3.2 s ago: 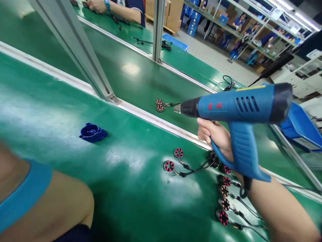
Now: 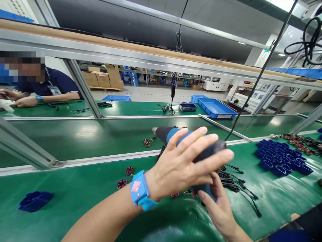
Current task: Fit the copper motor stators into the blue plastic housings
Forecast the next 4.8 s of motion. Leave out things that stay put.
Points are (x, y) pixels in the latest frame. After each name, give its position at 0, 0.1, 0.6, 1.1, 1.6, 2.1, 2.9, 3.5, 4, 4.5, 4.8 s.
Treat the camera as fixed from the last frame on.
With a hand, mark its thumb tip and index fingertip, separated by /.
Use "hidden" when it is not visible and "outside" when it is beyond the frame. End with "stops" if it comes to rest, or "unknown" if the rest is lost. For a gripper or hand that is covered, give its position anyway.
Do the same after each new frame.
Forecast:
blue heat gun: (195, 143) (203, 136) (199, 45) (185, 59) hidden hidden hidden hidden hidden hidden hidden
bunch of stators with black cables: (173, 177) (173, 177) (173, 177) (173, 177) (173, 177) (173, 177) (173, 177) (173, 177) (179, 173) (231, 159) (234, 151)
copper stator with cable: (148, 145) (148, 145) (148, 145) (144, 152) (139, 160) (133, 169) (111, 182) (111, 183) (112, 180) stops
copper stator with cable: (145, 141) (145, 141) (145, 141) (141, 148) (137, 155) (131, 164) (109, 176) stops
left hand: (212, 180)/(222, 160) (213, 195)/(226, 181) (189, 225)/(193, 219) (159, 149)/(160, 146) (161, 146)/(161, 144) (135, 170)/(135, 169) (114, 185)/(112, 184) (131, 176)/(127, 172) (183, 192)/(181, 176) (212, 192)/(215, 173) (180, 195)/(176, 175)
right hand: (203, 191)/(205, 170) (207, 186)/(213, 165) (230, 26)/(221, 35) (190, 95)/(187, 84) (170, 159)/(167, 157) (173, 143)/(168, 137) (165, 149)/(156, 148) (212, 172)/(211, 155) (226, 191)/(217, 172) (267, 178)/(272, 167) (194, 162)/(186, 147)

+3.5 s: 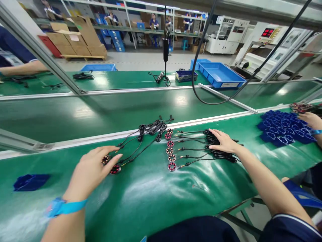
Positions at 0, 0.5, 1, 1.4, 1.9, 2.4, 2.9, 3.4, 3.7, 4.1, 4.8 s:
bunch of stators with black cables: (171, 151) (178, 148) (232, 133) (237, 125) stops
red-wound stator with cable: (115, 169) (115, 169) (115, 169) (115, 169) (134, 170) (151, 170) (168, 170) (171, 183) (172, 178) (172, 182) (175, 183)
copper stator with cable: (106, 161) (107, 158) (107, 158) (107, 158) (143, 156) (174, 154) stops
copper stator with cable: (104, 154) (104, 153) (104, 153) (104, 153) (142, 148) (172, 145) stops
left hand: (121, 156)/(119, 151) (180, 166)/(178, 152) (210, 165)/(214, 148) (177, 170)/(172, 151) (125, 160)/(116, 149) (177, 162)/(176, 146) (170, 175)/(167, 172) (172, 182)/(173, 178) (176, 184)/(176, 175) (178, 187)/(171, 186) (178, 187)/(175, 181)
right hand: (211, 146)/(211, 130) (224, 163)/(217, 146) (268, 150)/(277, 139) (192, 137)/(183, 123) (150, 141)/(149, 132) (211, 145)/(213, 132) (180, 175)/(174, 166) (185, 180)/(174, 172) (188, 172)/(181, 168) (188, 176)/(178, 174) (181, 175)/(182, 179)

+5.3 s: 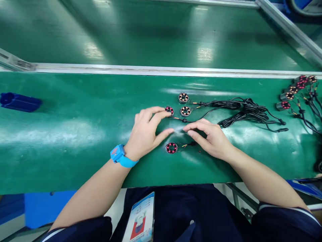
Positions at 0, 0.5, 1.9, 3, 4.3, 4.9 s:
red-wound stator with cable: (169, 111) (163, 126) (172, 140) stops
copper stator with cable: (186, 111) (186, 111) (186, 110) (176, 121) (176, 129) (176, 130)
copper stator with cable: (184, 97) (184, 97) (184, 97) (184, 97) (180, 115) (179, 113)
left hand: (173, 130)/(170, 116) (170, 130)/(168, 122) (182, 127)/(185, 113) (177, 125)/(179, 118) (177, 118)/(181, 118) (179, 126)/(176, 122)
right hand: (190, 133)/(184, 130) (180, 131)/(173, 121) (202, 113)/(195, 102) (185, 120)/(185, 120) (189, 109)/(189, 113) (246, 106)/(244, 96)

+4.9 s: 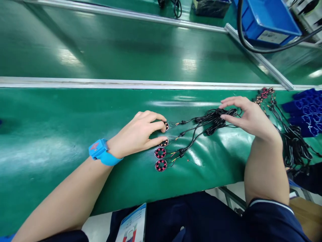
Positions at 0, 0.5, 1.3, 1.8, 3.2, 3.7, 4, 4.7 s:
red-wound stator with cable: (161, 165) (161, 165) (161, 165) (161, 165) (161, 165) (163, 165) (163, 163) (151, 143)
red-wound stator with cable: (160, 153) (160, 153) (160, 153) (160, 153) (160, 153) (163, 152) (162, 151) (153, 133)
copper stator with cable: (164, 142) (163, 138) (151, 129) (150, 130) (152, 128) (150, 129) (150, 129) (153, 124)
copper stator with cable: (166, 126) (165, 125) (151, 118) (149, 118) (148, 119) (148, 119) (148, 119) (149, 114)
left hand: (166, 138)/(164, 134) (162, 139)/(161, 138) (149, 129)/(147, 133) (146, 127)/(145, 130) (153, 134)/(150, 130) (163, 172)/(157, 167) (163, 172)/(162, 165) (162, 147)/(153, 118)
right hand: (223, 116)/(221, 108) (236, 117)/(234, 111) (223, 97)/(219, 87) (219, 125)/(220, 122) (213, 101)/(219, 111) (223, 138)/(222, 127) (220, 133)/(221, 129) (210, 118)/(212, 104)

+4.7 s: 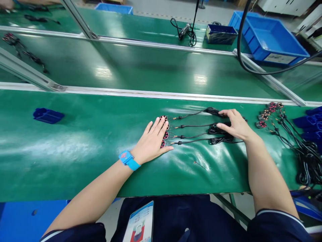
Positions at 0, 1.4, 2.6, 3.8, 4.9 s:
blue plastic housing: (48, 116) (60, 110) (172, 145) (174, 150) (175, 152)
red-wound stator with cable: (163, 143) (187, 120) (188, 142) (180, 151) (181, 152)
red-wound stator with cable: (166, 135) (193, 115) stops
copper stator with cable: (167, 126) (197, 109) stops
copper stator with cable: (164, 118) (201, 101) stops
left hand: (173, 147)/(168, 122) (78, 112)/(78, 112) (175, 154)/(175, 140) (180, 160)/(181, 135) (180, 161)/(183, 137)
right hand: (217, 125)/(219, 114) (196, 127)/(195, 117) (190, 149)/(187, 138) (185, 155)/(180, 145) (181, 159)/(181, 147)

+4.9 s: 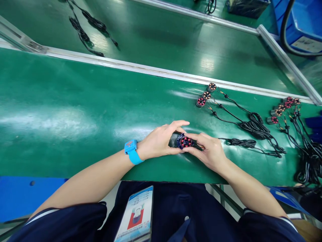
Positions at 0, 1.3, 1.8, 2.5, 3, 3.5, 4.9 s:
red-wound stator with cable: (186, 142) (185, 139) (185, 141) (184, 141) (184, 140) (182, 138) (181, 137)
left hand: (182, 150)/(189, 125) (182, 149)/(188, 124) (181, 150)/(189, 124) (181, 150)/(189, 126) (183, 151)/(187, 124) (185, 148)/(185, 126) (188, 143)/(177, 136)
right hand: (185, 149)/(185, 136) (185, 146)/(189, 134) (190, 148)/(185, 144) (186, 149)/(186, 142) (199, 149)/(198, 147) (194, 151)/(196, 140) (188, 142)/(188, 139)

